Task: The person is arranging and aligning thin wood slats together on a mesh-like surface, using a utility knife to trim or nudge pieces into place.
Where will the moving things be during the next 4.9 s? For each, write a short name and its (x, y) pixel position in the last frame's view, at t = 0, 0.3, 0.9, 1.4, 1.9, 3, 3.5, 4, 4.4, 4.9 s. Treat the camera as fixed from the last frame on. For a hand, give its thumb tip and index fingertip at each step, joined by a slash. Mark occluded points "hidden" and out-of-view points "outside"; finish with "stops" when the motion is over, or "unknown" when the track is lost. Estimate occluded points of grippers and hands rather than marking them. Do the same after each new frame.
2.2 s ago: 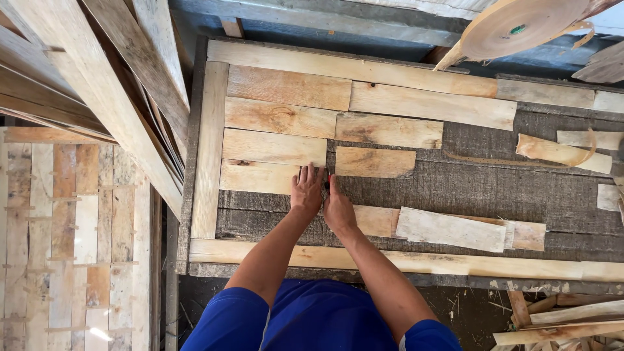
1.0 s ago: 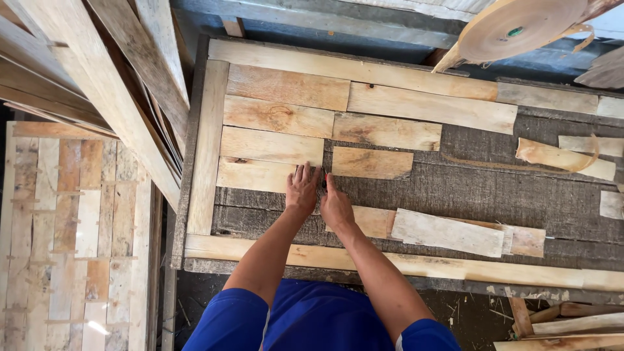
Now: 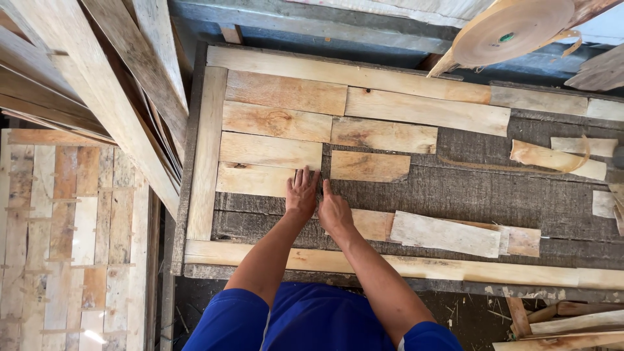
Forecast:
red utility knife: (322, 191) (345, 184) (396, 168) (412, 167) (411, 167) (414, 173) (419, 175) (415, 173) stops
left hand: (313, 199)/(317, 169) (304, 196)/(320, 169) (311, 186)/(316, 169) (330, 177)/(325, 165) (331, 174)/(323, 161) (318, 182)/(319, 164) stops
right hand: (323, 202)/(331, 178) (346, 197)/(348, 193) (388, 176)/(393, 179) (403, 173)/(407, 175) (402, 172)/(404, 172) (404, 172)/(409, 169) (409, 175)/(414, 171) (404, 174)/(410, 169) (403, 173)/(407, 169) (399, 176)/(404, 172)

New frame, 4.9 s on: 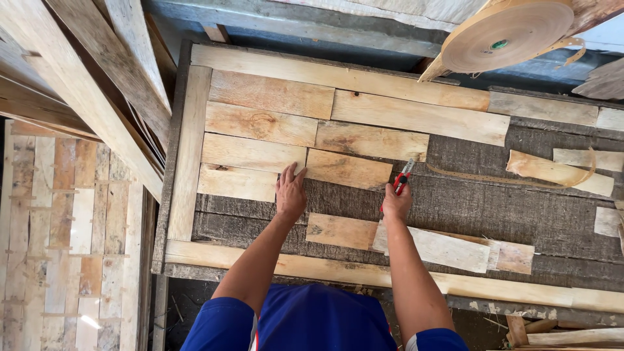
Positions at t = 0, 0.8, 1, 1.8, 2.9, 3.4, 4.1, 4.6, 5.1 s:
red utility knife: (402, 180) (409, 193) (403, 191) (401, 182) (400, 175) (407, 178) (375, 186) (397, 183) (403, 182)
short brown wood slat: (348, 170) (351, 190) (346, 192) (346, 173) (346, 168) (355, 172) (319, 155) (344, 171) (350, 173)
left hand: (297, 189)/(304, 168) (296, 190)/(304, 171) (297, 189)/(303, 169) (296, 190)/(302, 168) (298, 191)/(303, 166) (324, 189)/(316, 165) (329, 169)/(331, 169) (308, 183)/(304, 185) (305, 182)/(310, 170)
right hand: (388, 182)/(394, 179) (401, 190)/(397, 187) (393, 193)/(394, 190) (388, 182)/(390, 178) (387, 178)/(389, 172) (398, 181)/(398, 175) (364, 188)/(364, 181) (383, 186)/(386, 181) (392, 186)/(394, 178)

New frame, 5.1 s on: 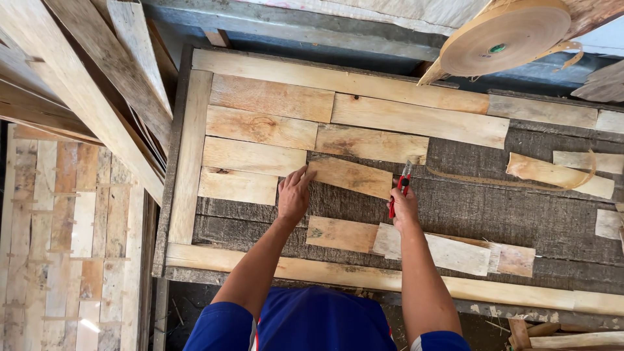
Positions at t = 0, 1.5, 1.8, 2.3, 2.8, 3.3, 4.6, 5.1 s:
red utility knife: (403, 185) (398, 173) stops
left hand: (305, 185)/(311, 173) (302, 182)/(303, 167) (301, 184)/(304, 169) (301, 185)/(305, 168) (301, 183)/(303, 167) (300, 184)/(304, 166) (295, 187)/(305, 155) (295, 186)/(305, 154)
right hand: (392, 189)/(394, 181) (386, 176)/(388, 174) stops

